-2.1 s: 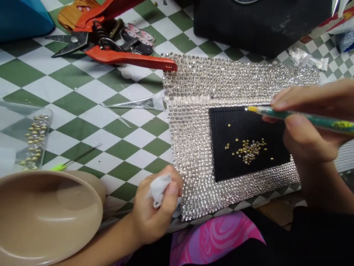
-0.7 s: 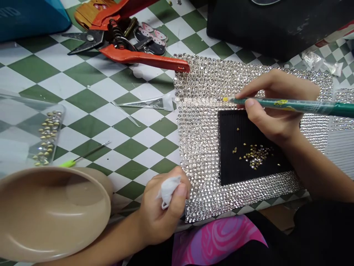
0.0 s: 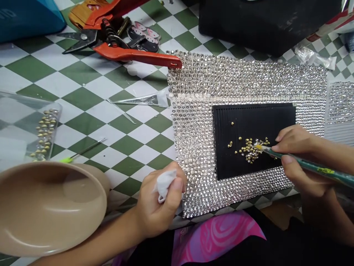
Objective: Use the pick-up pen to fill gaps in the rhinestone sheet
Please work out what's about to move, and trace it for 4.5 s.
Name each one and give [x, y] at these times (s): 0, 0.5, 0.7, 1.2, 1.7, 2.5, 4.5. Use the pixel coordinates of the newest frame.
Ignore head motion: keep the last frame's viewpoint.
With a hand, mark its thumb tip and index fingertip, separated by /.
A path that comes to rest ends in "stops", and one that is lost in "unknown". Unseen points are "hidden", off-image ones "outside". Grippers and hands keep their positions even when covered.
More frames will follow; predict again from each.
green pick-up pen with yellow tip: [307, 165] [310, 145] [291, 106] [273, 104] [299, 159] [305, 134] [313, 164]
right hand: [278, 153]/[272, 154] [293, 135]/[282, 136] [251, 103]/[246, 103] [228, 99]/[226, 101] [269, 149]/[258, 142] [275, 133]/[266, 123] [295, 161]/[285, 149]

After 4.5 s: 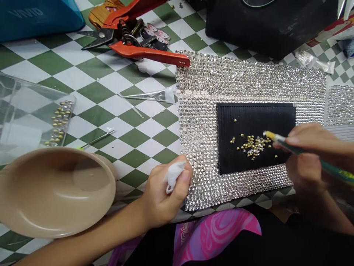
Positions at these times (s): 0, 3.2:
right hand: [294, 155]/[285, 142] [305, 148]/[290, 137]

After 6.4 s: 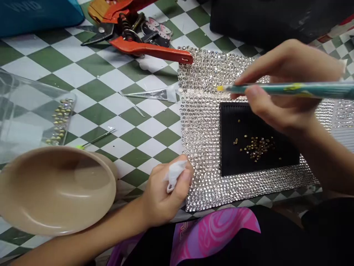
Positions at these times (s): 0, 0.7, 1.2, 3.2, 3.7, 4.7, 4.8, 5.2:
green pick-up pen with yellow tip: [288, 89] [280, 83] [314, 158] [312, 157] stops
right hand: [242, 87]/[232, 88] [249, 80]/[235, 84] [301, 151]/[287, 148] [287, 149]/[285, 143] [284, 151]/[282, 146] [288, 148]/[284, 145] unknown

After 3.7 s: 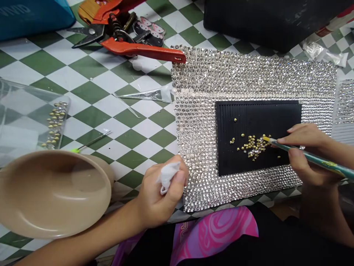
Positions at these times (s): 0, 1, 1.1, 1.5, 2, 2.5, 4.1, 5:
green pick-up pen with yellow tip: [310, 157] [310, 155] [310, 155] [309, 154] [310, 153] [311, 152] [297, 96] [261, 85]

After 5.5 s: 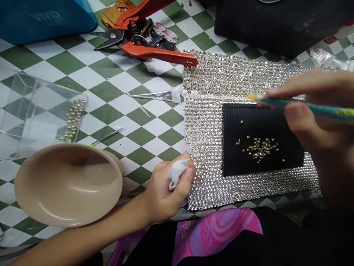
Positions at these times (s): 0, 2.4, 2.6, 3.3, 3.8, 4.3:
green pick-up pen with yellow tip: [307, 107] [317, 132] [300, 96] [262, 78] [307, 161] [307, 166]
right hand: [279, 104]/[267, 98] [313, 131]/[299, 122] [279, 92]/[257, 91] [230, 84]/[208, 87] [281, 149]/[269, 141] [276, 152]/[272, 142]

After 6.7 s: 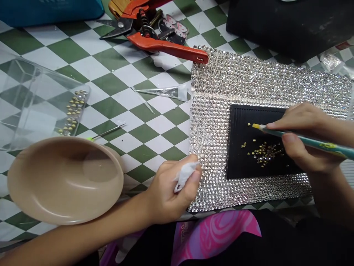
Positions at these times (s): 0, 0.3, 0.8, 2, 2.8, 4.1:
green pick-up pen with yellow tip: [305, 141] [307, 138] [308, 139] [264, 81] [297, 84] [303, 162]
small gold-backed rhinestone: [249, 124] [249, 124] [253, 125] [190, 89] hidden hidden
right hand: [277, 133]/[268, 132] [278, 129]/[268, 129] [279, 130]/[269, 130] [207, 84]/[204, 90] [259, 82]/[243, 79] [270, 155]/[261, 153]

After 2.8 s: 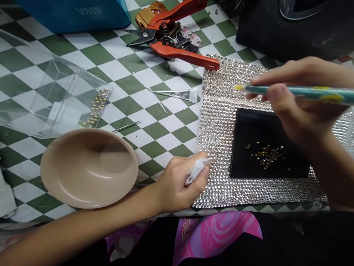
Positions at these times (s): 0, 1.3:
green pick-up pen with yellow tip: [299, 92] [303, 164]
right hand: [265, 89]/[250, 85] [272, 156]/[264, 154]

